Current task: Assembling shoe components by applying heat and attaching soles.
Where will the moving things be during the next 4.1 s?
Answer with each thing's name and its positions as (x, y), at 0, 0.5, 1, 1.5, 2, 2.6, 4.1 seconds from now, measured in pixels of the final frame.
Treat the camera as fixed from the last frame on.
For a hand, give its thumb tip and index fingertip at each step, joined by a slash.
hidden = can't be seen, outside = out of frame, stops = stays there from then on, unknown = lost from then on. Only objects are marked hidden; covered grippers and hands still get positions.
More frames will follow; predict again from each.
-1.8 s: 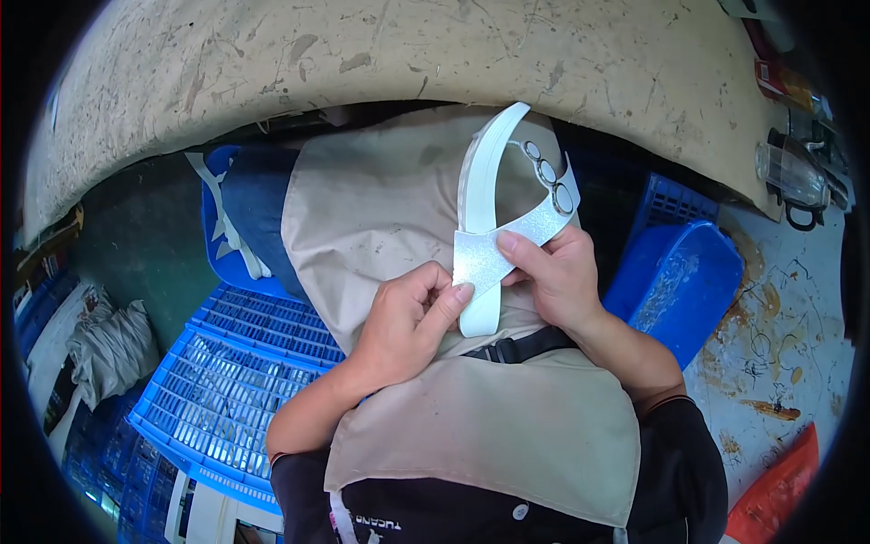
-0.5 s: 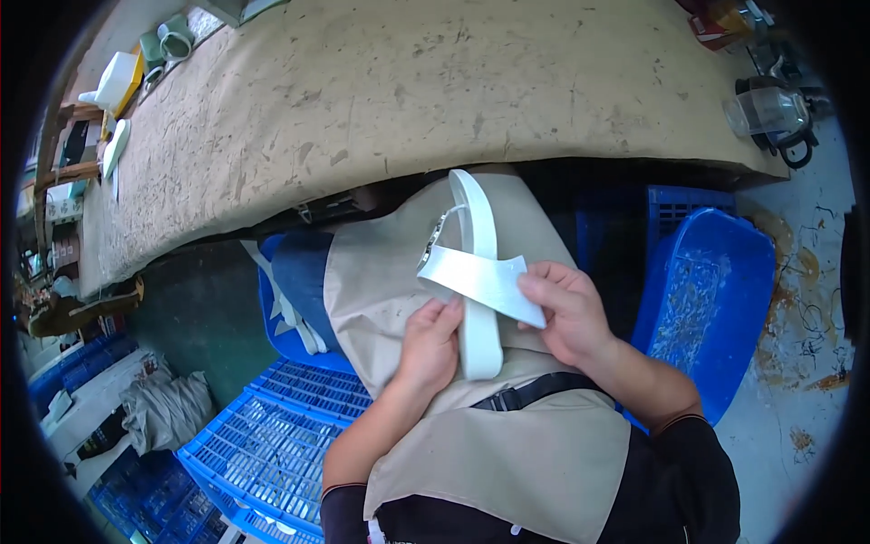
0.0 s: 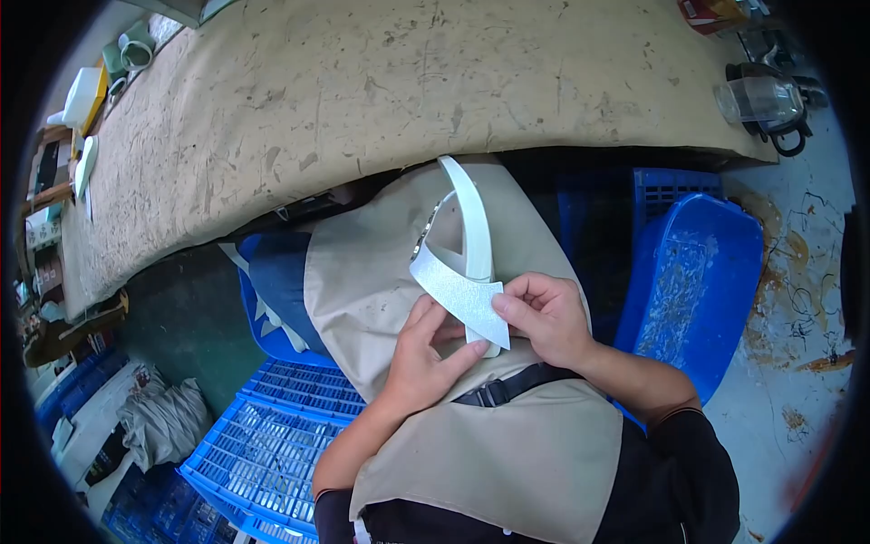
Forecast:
white sandal with ring ornaments: (473, 256) (469, 260) (474, 258) (465, 259) (458, 260) (462, 253) (419, 314)
left hand: (477, 340)/(467, 301) (453, 290)/(458, 280) (459, 287)/(459, 284) (465, 308)/(463, 306) (459, 304)/(459, 304) (448, 278)/(453, 276) (369, 278)/(368, 273)
right hand: (499, 302)/(496, 305) (491, 303)/(492, 306) (498, 295)/(499, 297) (497, 334)/(499, 342) (492, 331)/(499, 337) (476, 283)/(482, 284) (492, 327)/(453, 310)

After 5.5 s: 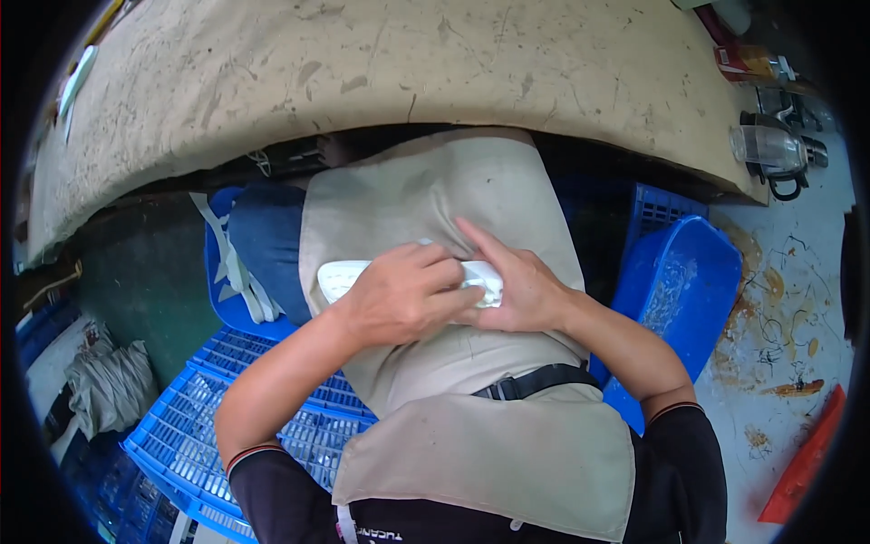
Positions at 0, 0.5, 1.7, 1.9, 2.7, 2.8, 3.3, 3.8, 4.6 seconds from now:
white sandal with ring ornaments: (408, 283) (420, 295) (309, 180) (237, 231) hidden hidden hidden hidden hidden
white sandal with loose straps: hidden hidden hidden hidden (227, 246) (227, 246) (226, 236) (133, 393) (158, 373)
left hand: (464, 312)/(477, 279) (442, 313)/(420, 247) (333, 270)/(351, 158) (280, 312)/(296, 182) (258, 322)/(259, 320) (277, 279)/(279, 282) (265, 249)/(248, 247) (213, 375)/(190, 349) (243, 394)/(239, 280)
right hand: (471, 311)/(464, 227) (472, 312)/(463, 279) (395, 298)/(377, 205) (358, 340)/(318, 235) (191, 171)/(141, 152) (216, 135)/(170, 104) (227, 141)/(177, 97) (225, 337)/(192, 322) (300, 323)/(297, 286)

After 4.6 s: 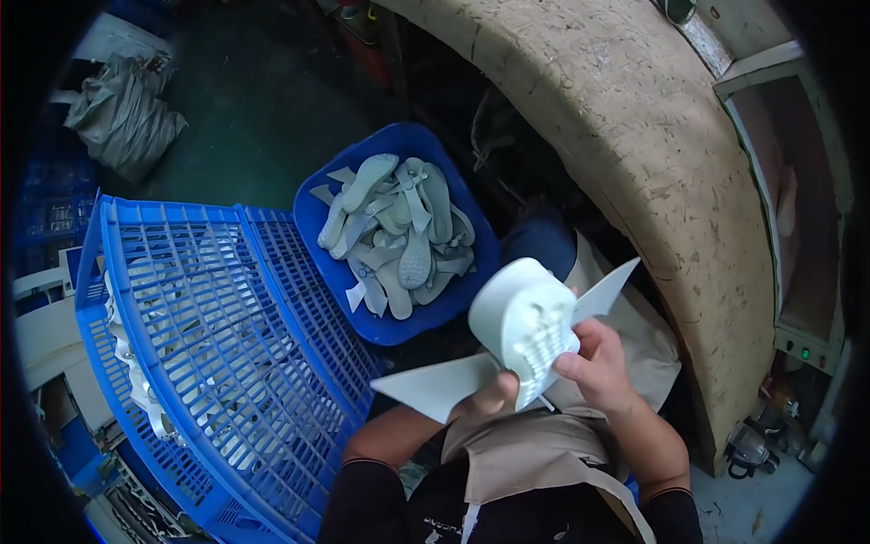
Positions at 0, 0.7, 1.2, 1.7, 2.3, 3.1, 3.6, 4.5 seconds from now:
white sandal with loose straps: (527, 326) (612, 318) (602, 311) (590, 318) (648, 277) (600, 396) (581, 339) (562, 421)
white sandal with loose straps: hidden (441, 207) (437, 198) (435, 200) (467, 262) (484, 394) (531, 377) (487, 406)
white sandal with loose straps: hidden hidden hidden hidden hidden hidden (416, 184) (441, 376)
left hand: (502, 396)/(532, 286) (417, 214)/(398, 209) (445, 220)/(448, 203) (443, 218)/(451, 207) (460, 269)/(462, 257) (509, 387)/(513, 361) (425, 219)/(405, 188) (449, 337)/(484, 349)
right hand: (551, 368)/(551, 334) (631, 375)/(623, 331) (623, 364)/(611, 335) (606, 378)/(600, 366) (626, 339)/(600, 288) (590, 416)/(578, 377) (605, 390)/(595, 360) (598, 414)/(574, 346)

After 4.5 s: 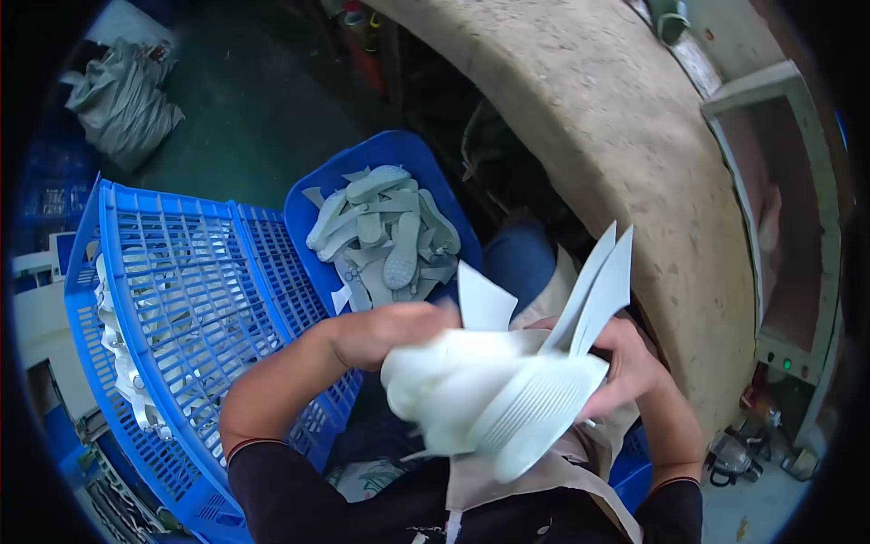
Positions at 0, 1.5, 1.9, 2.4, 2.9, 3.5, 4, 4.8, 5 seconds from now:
white sandal with loose straps: (540, 411) (582, 395) (582, 346) (586, 345) (598, 329) (783, 436) (790, 445) (766, 427) (782, 417)
white sandal with loose straps: (469, 405) (520, 426) (526, 375) (538, 355) (576, 327) (723, 366) (759, 387) (759, 403) (774, 395)
white sandal with loose straps: (424, 374) (486, 364) (518, 344) (532, 329) (551, 311) (749, 303) (774, 347) (761, 378) (769, 374)
white sandal with loose straps: (402, 252) (402, 252) (396, 241) (399, 271) (401, 285) (681, 233) (758, 301) (754, 357) (760, 355)
white sandal with rings and loose straps: (769, 224) (769, 224) (769, 224) (769, 224) (769, 224) (769, 224) (769, 224) (761, 207) (748, 188)
left hand: (433, 336)/(466, 349) (480, 334)/(495, 312) (408, 257)/(383, 255) (400, 275)/(399, 286) (392, 288)/(398, 286) (596, 355)/(604, 279) (698, 371)/(705, 321) (757, 238)/(769, 206) (740, 217)/(749, 184)
right hand: (577, 412)/(552, 346) (558, 366)/(538, 360) (565, 335)/(537, 333) (577, 366)/(561, 334) (598, 367)/(584, 328) (676, 410)/(687, 333) (695, 429)/(711, 362) (717, 434)/(728, 414) (722, 427)/(734, 404)

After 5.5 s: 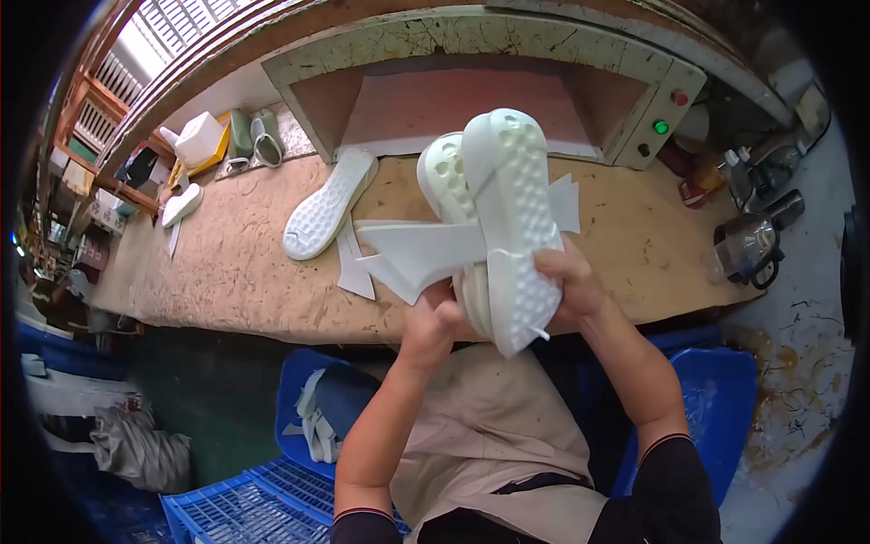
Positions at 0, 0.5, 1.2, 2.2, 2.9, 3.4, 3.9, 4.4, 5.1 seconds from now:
white sandal with loose straps: (517, 224) (529, 123) (486, 80) (483, 71) (429, 90) hidden hidden hidden hidden
white sandal with loose straps: (476, 238) (522, 171) (488, 102) (484, 94) (435, 122) hidden hidden hidden hidden
white sandal with loose straps: (451, 184) (515, 189) (493, 118) (491, 110) (470, 118) hidden hidden hidden hidden
white sandal with loose straps: (438, 184) (507, 191) (487, 124) (488, 121) (470, 134) hidden hidden hidden hidden
white sandal with rings and loose straps: (328, 204) (328, 204) (328, 204) (328, 204) (310, 322) (423, 472) (442, 422) (438, 435) (444, 449)
left hand: (468, 298)/(459, 240) (501, 123)/(504, 138) (467, 66)/(470, 81) (437, 129)/(421, 127) (277, 330)/(272, 305) (399, 492)/(401, 476) (423, 396)/(423, 389) (432, 429)/(425, 414) (437, 445)/(431, 430)
right hand: (548, 256)/(516, 232) (534, 112)/(517, 117) (497, 59)/(493, 67) (505, 65)/(513, 85) (506, 312)/(495, 272) (483, 477)/(430, 409) (490, 400)/(475, 381) (460, 445)/(459, 437) (467, 458)/(470, 453)

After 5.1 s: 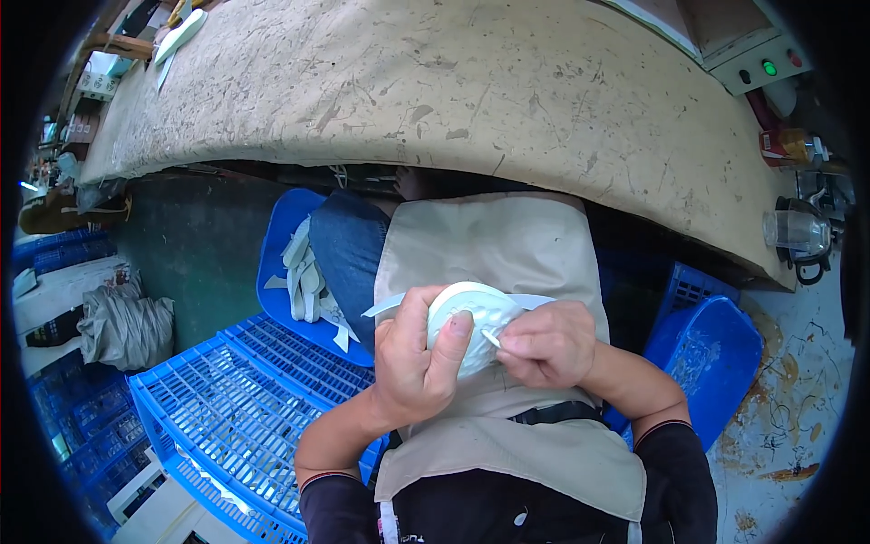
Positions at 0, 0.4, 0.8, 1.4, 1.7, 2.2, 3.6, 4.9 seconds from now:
white sandal with rings and loose straps: (472, 326) (469, 307) (470, 314) (463, 311) (466, 302) (455, 304) (454, 335) (474, 332)
left hand: (464, 318)/(458, 295) (450, 288)/(453, 283) (455, 299)/(460, 296) (437, 291)/(446, 295) (436, 281)/(445, 288) (420, 301)/(433, 303) (415, 344)/(423, 315) (457, 325)/(460, 223)
right hand: (498, 345)/(508, 338) (493, 309)/(500, 295) (492, 331)/(500, 326) (494, 301)/(495, 299) (495, 279)/(495, 284) (473, 354)/(474, 351) (460, 358)/(463, 357) (564, 328)/(544, 312)

